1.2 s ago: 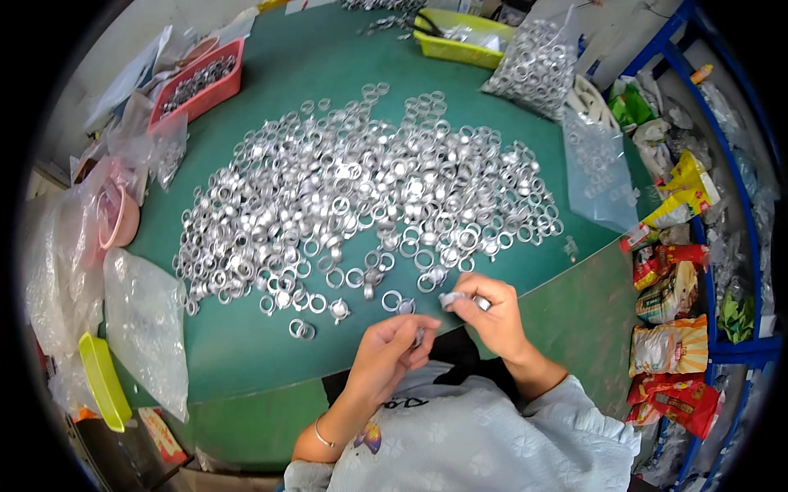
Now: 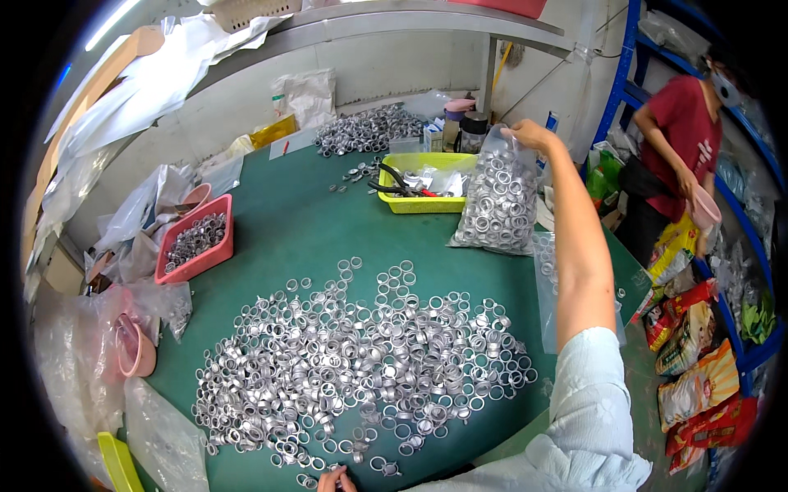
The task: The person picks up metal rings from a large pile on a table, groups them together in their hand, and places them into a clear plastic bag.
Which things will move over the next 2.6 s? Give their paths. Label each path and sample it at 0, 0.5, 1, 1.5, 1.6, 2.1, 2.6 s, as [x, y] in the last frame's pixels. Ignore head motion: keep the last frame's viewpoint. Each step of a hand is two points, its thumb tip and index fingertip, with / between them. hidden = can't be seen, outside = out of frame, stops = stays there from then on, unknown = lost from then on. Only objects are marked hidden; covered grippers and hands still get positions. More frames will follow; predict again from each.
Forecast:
silver metal ring piece: [334, 469] [331, 474] [295, 471] [281, 466] hidden hidden hidden
left hand: [345, 477]/[342, 468] [342, 476]/[327, 459] [298, 474]/[288, 461] [305, 476]/[280, 461] [325, 476]/[292, 458] [319, 465]/[285, 444] [340, 453]/[318, 424]
right hand: [501, 123]/[512, 134] [531, 126]/[530, 119] [407, 457]/[376, 438] [390, 419]/[362, 415] [387, 411]/[360, 403] [393, 417]/[380, 395] [445, 397]/[457, 355]

